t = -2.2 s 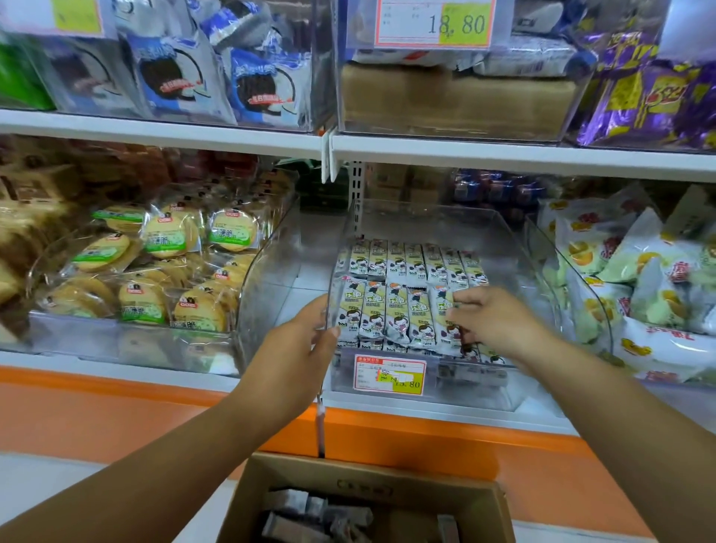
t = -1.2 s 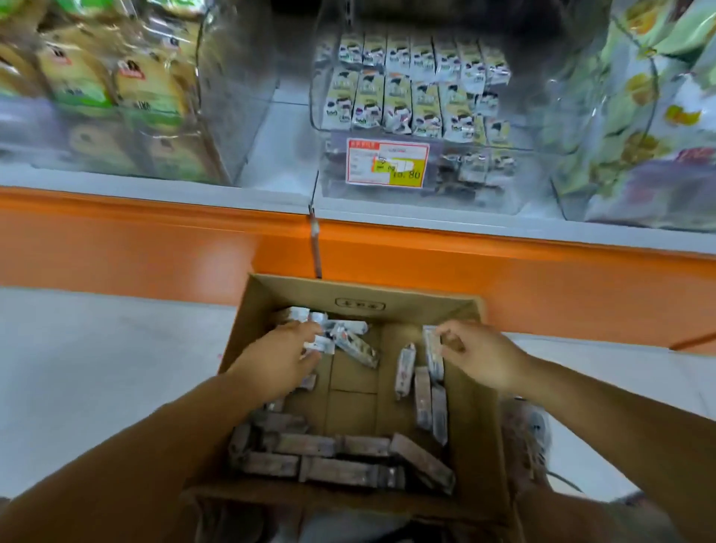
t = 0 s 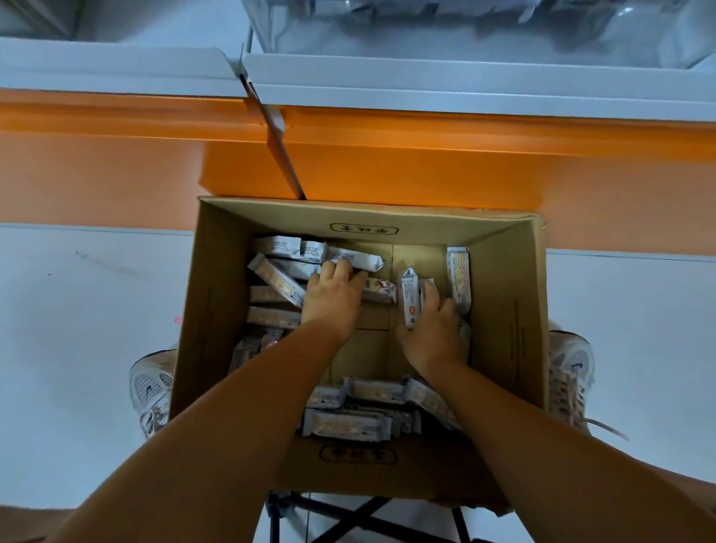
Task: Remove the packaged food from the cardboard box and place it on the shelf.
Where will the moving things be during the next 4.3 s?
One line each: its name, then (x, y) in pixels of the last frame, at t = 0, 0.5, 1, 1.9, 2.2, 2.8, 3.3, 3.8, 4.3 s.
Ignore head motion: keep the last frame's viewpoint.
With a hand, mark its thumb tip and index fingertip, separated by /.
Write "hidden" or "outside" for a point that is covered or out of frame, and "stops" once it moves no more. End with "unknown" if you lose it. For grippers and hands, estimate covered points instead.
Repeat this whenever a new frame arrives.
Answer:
white cow-print snack packet: (427, 293) (408, 282) (387, 262) hidden hidden hidden hidden outside hidden
white cow-print snack packet: (411, 297) (398, 280) (354, 292) hidden hidden hidden hidden hidden hidden
white cow-print snack packet: (377, 291) (375, 295) (330, 318) hidden hidden hidden hidden hidden hidden
left hand: (355, 297)/(361, 265) (398, 308)/(383, 298) (404, 350)/(418, 317) unknown
right hand: (400, 321)/(429, 280) (387, 311)/(411, 264) (356, 351)/(363, 274) unknown

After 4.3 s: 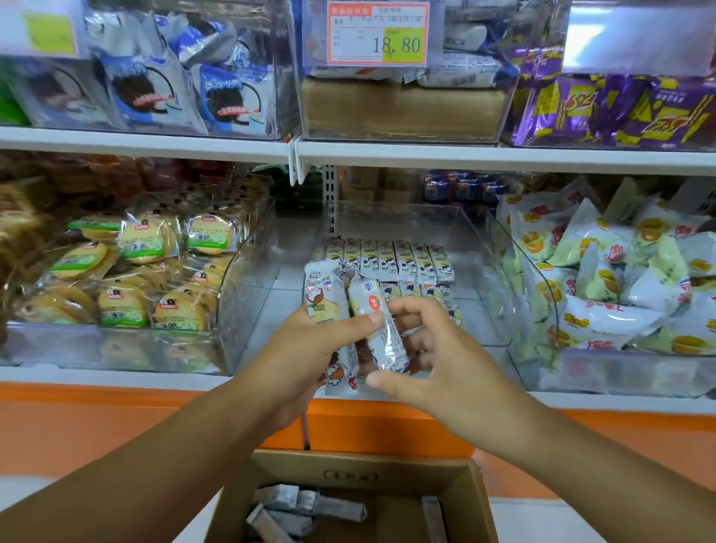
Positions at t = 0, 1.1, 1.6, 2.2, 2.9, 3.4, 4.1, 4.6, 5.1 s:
white cow-print snack packet: (377, 322) (472, 297) (456, 312) stops
white cow-print snack packet: (327, 310) (327, 316) (329, 321) (379, 365) (377, 320) (369, 250) (332, 251) stops
left hand: (381, 326)/(381, 304) (372, 322)/(366, 311) (375, 330)/(368, 316) (404, 374)/(417, 361) (352, 319)/(348, 291) (321, 307)/(330, 278) (318, 320)/(318, 281) outside/(275, 513) outside
right hand: (362, 375)/(378, 307) (477, 309)/(480, 291) (466, 324)/(447, 315) (425, 335)/(421, 275) (409, 344)/(399, 312) (378, 251)/(373, 237) (346, 259)/(332, 229) (335, 461)/(308, 450) outside

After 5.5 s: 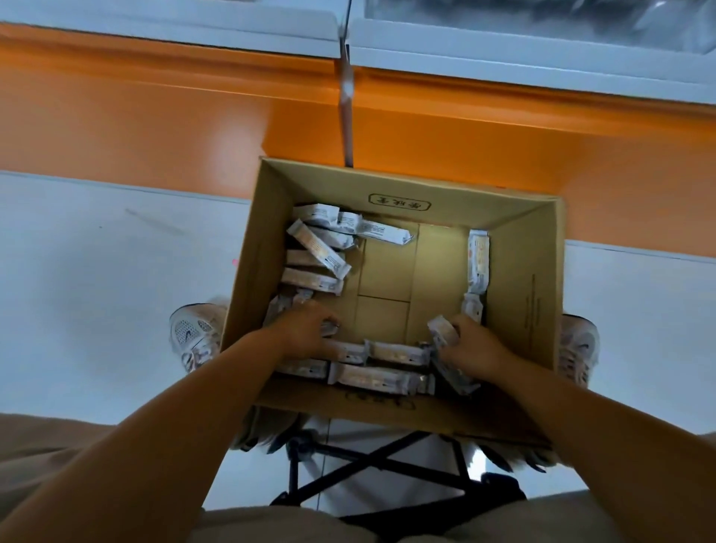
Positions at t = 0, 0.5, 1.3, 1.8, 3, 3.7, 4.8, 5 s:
white cow-print snack packet: (444, 334) (394, 343) (428, 268) hidden outside outside hidden hidden
white cow-print snack packet: (398, 354) (385, 345) (400, 270) (437, 6) hidden hidden hidden hidden
white cow-print snack packet: (326, 328) (338, 337) (371, 269) outside hidden hidden hidden hidden
white cow-print snack packet: hidden (326, 332) (340, 254) outside hidden hidden hidden hidden
left hand: (346, 353)/(340, 319) (339, 355)/(339, 322) (407, 268)/(379, 242) outside unknown
right hand: (436, 352)/(440, 333) (392, 363)/(394, 331) (395, 277)/(410, 242) (461, 57)/outside outside outside unknown

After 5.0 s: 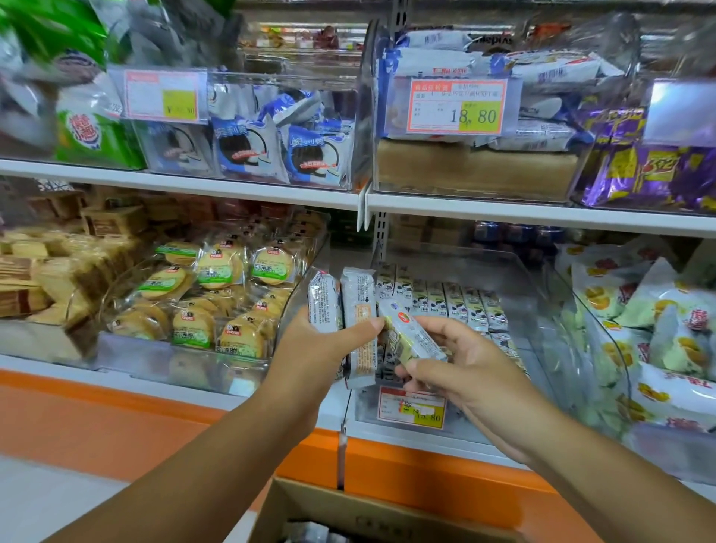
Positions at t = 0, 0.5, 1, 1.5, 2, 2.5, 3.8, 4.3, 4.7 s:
white cow-print snack packet: (412, 336) (445, 295) (420, 290) stops
white cow-print snack packet: (359, 322) (333, 305) (337, 312) (356, 327) (414, 345) (403, 360) (449, 301) (441, 297) (439, 288)
white cow-print snack packet: (324, 306) (301, 297) (306, 303) (322, 311) (362, 325) (341, 312) (365, 321) (347, 299) (366, 315)
left hand: (393, 316)/(361, 294) (354, 310)/(323, 287) (348, 327)/(326, 297) (379, 332)/(350, 305) (403, 342)/(403, 326) (386, 327)/(375, 309) (403, 338)/(394, 322) (352, 312)/(367, 300) (384, 336)/(383, 292)
right hand: (403, 368)/(401, 324) (447, 296)/(443, 288) (421, 296)/(421, 276) (408, 313)/(399, 300) (411, 384)/(423, 346) (409, 379)/(405, 338) (461, 309)/(458, 294) (450, 296)/(443, 296) (457, 297)/(445, 275)

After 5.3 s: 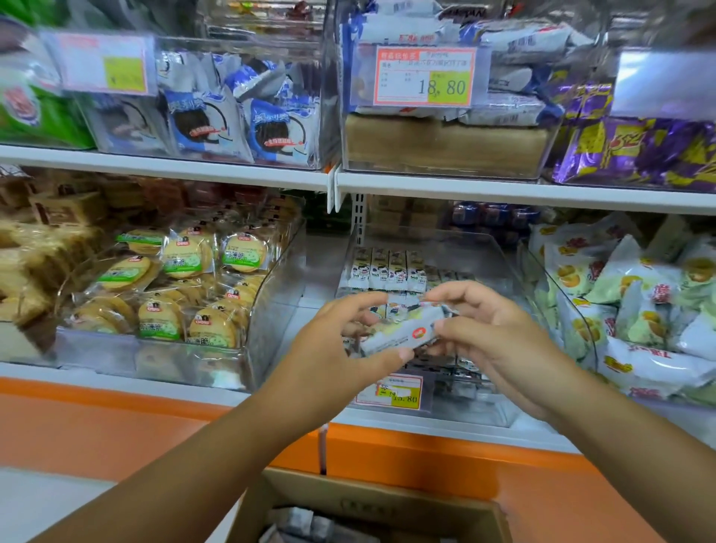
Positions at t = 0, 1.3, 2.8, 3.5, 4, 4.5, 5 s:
white cow-print snack packet: (405, 331) (435, 290) (435, 273) stops
white cow-print snack packet: hidden hidden outside (348, 539) outside outside outside
left hand: (406, 349)/(397, 291) (371, 307)/(369, 277) (302, 536)/(307, 518) outside/(288, 539) outside outside outside
right hand: (431, 325)/(422, 304) (429, 314)/(431, 266) (396, 526)/(383, 511) outside/(356, 515) outside outside outside

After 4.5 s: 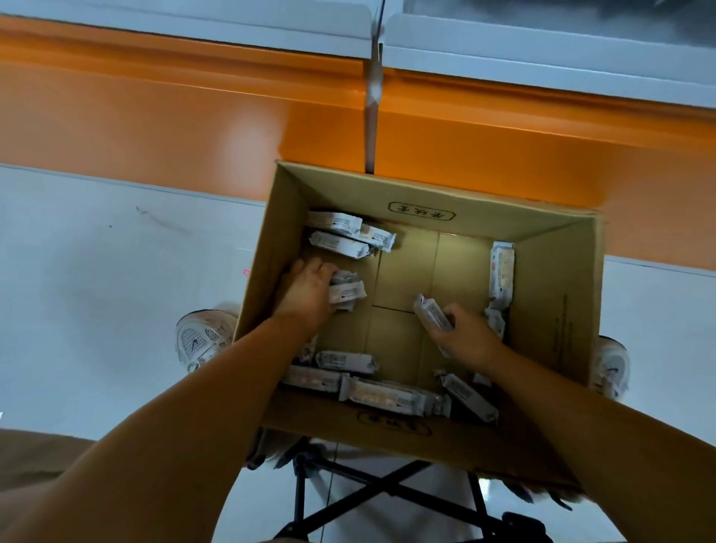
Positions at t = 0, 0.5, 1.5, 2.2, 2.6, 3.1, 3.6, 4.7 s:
white cow-print snack packet: (433, 317) (423, 317) (480, 262) hidden hidden outside outside hidden
white cow-print snack packet: (346, 292) (354, 290) (404, 246) hidden hidden hidden hidden hidden
white cow-print snack packet: (343, 305) (352, 303) (447, 293) hidden hidden hidden hidden hidden
left hand: (335, 300)/(334, 266) (344, 301)/(343, 265) (458, 261)/(451, 236) unknown
right hand: (425, 326)/(436, 324) (417, 331)/(424, 326) (453, 274)/(467, 251) unknown

